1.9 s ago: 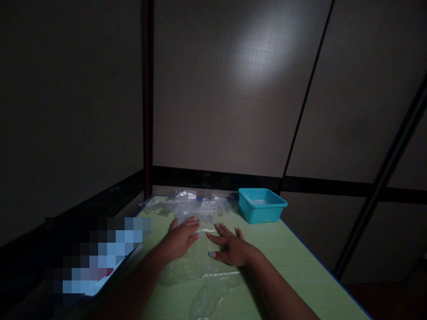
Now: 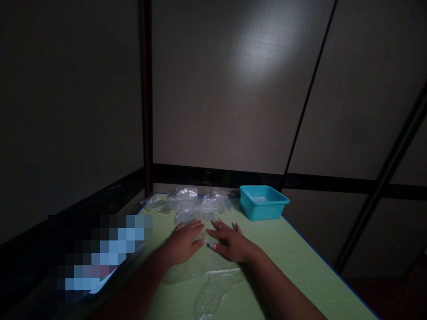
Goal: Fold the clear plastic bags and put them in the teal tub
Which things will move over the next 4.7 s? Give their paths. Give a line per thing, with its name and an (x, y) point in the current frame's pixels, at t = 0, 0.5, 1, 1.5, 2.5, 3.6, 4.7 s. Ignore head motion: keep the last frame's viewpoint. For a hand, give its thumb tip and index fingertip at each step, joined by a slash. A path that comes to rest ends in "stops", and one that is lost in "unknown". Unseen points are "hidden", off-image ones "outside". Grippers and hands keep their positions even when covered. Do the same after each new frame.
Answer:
clear plastic bag: (206, 261) (204, 260) (205, 261) (207, 261) (210, 256) (214, 256) (213, 251)
left hand: (205, 241)/(207, 226) (196, 242)/(198, 223) (194, 242)/(192, 225) (203, 250)/(201, 226) (198, 242)/(193, 222) (209, 311)/(223, 257) (221, 267)/(226, 248)
right hand: (213, 247)/(209, 230) (215, 247)/(216, 224) (218, 254)/(219, 224) (218, 252)/(219, 223) unknown

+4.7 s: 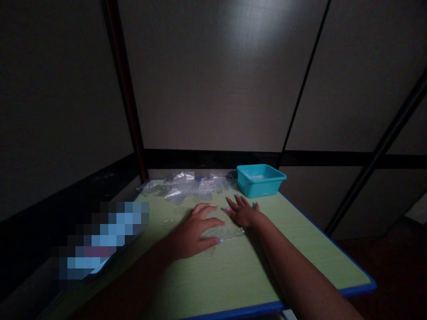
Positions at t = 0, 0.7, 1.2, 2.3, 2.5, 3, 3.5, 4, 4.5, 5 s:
clear plastic bag: (212, 228) (215, 225) (211, 226) (208, 226) (207, 226) (208, 225) (217, 224) (221, 224) stops
left hand: (219, 241)/(223, 224) (216, 234)/(214, 237) (205, 216)/(205, 219) (212, 230)/(208, 211) (207, 225)/(201, 208) (204, 219)/(202, 199) (208, 235)/(211, 212) (215, 239)/(220, 230) (221, 257)/(230, 241) (218, 245)/(220, 250)
right hand: (226, 208)/(228, 198) (221, 213)/(223, 198) (221, 213)/(223, 199) (212, 216)/(209, 203) unknown

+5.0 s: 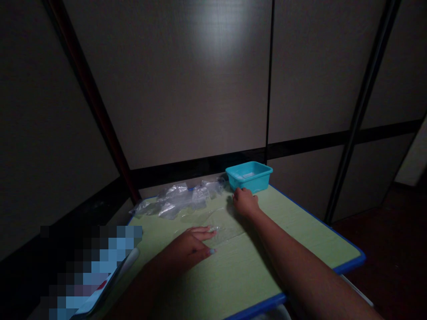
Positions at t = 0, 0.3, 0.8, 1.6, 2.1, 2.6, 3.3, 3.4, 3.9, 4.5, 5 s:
clear plastic bag: (218, 227) (217, 227) (217, 226) (217, 226) (210, 225) (208, 224) (213, 226) (215, 226) (212, 231) stops
left hand: (213, 253)/(217, 257) (210, 251)/(214, 258) (211, 248)/(219, 250) (210, 246)/(216, 248) (205, 233)/(214, 230) (200, 237)/(204, 217) (197, 225)/(195, 233) (196, 225)/(194, 233) (190, 224)/(190, 229) (187, 229)/(184, 235) (188, 224)/(186, 230)
right hand: (234, 196)/(236, 195) (233, 196)/(236, 195) (233, 196)/(235, 195) (232, 197)/(235, 196) (215, 223)/(215, 218) (221, 222)/(220, 224) (239, 223)/(236, 223) (240, 220)/(236, 222) (243, 220)/(236, 222) (239, 218)/(239, 220) (243, 215)/(239, 216)

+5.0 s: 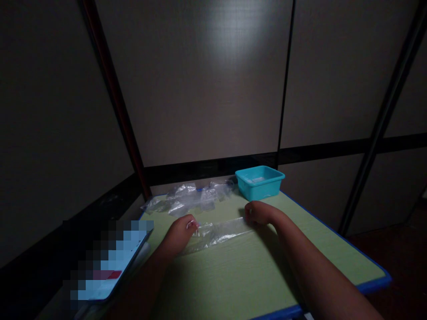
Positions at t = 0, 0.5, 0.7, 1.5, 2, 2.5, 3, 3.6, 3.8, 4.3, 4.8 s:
clear plastic bag: (219, 233) (219, 233) (219, 233) (217, 233) (215, 233) (212, 235) (212, 235) (203, 233) stops
left hand: (197, 224)/(195, 230) (197, 224)/(195, 230) (197, 224)/(195, 230) (196, 224)/(195, 231) (195, 224)/(195, 230) (195, 223)/(194, 230) (208, 227)/(208, 212) (238, 255)/(227, 223) (236, 251)/(226, 222) (236, 258)/(228, 230) (229, 242)/(222, 218)

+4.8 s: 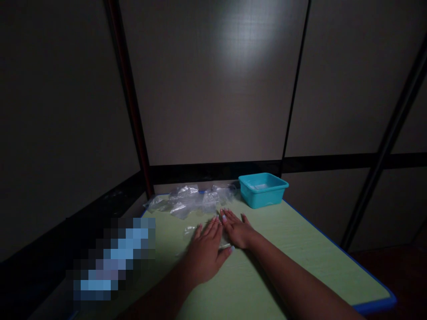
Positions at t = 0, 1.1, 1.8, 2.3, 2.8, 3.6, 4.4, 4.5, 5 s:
left hand: (230, 247)/(224, 223) (216, 242)/(217, 226) (218, 243)/(216, 224) (213, 237)/(209, 221) (215, 237)/(207, 220) (235, 255)/(232, 223) (224, 242)/(218, 226) (220, 239)/(215, 225) (217, 233)/(210, 216)
right hand: (224, 219)/(221, 210) (219, 233)/(218, 214) (253, 241)/(243, 209) (215, 231)/(212, 214) (223, 227)/(222, 213) (222, 229)/(219, 211) (223, 223)/(220, 210) (224, 222)/(221, 210) unknown

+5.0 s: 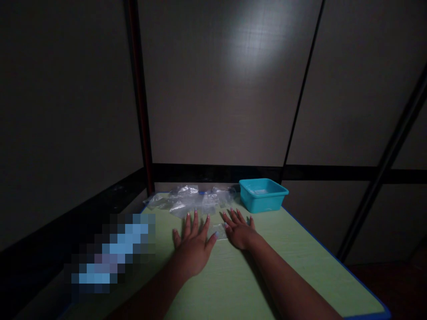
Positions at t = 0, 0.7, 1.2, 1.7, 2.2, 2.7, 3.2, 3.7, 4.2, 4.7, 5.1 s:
clear plastic bag: (216, 233) (216, 233) (216, 233) (219, 236) (223, 236) (224, 236) (223, 234) (227, 229) (230, 226) (228, 226) (226, 224)
left hand: (216, 235)/(210, 217) (226, 247)/(219, 228) (213, 238)/(197, 222) (212, 236)/(215, 231) (212, 239)/(212, 242) (213, 239)/(212, 244) (214, 239)/(213, 244) (218, 249)/(224, 243) (219, 260)/(227, 241) (219, 259)/(225, 238) (220, 258)/(225, 235)

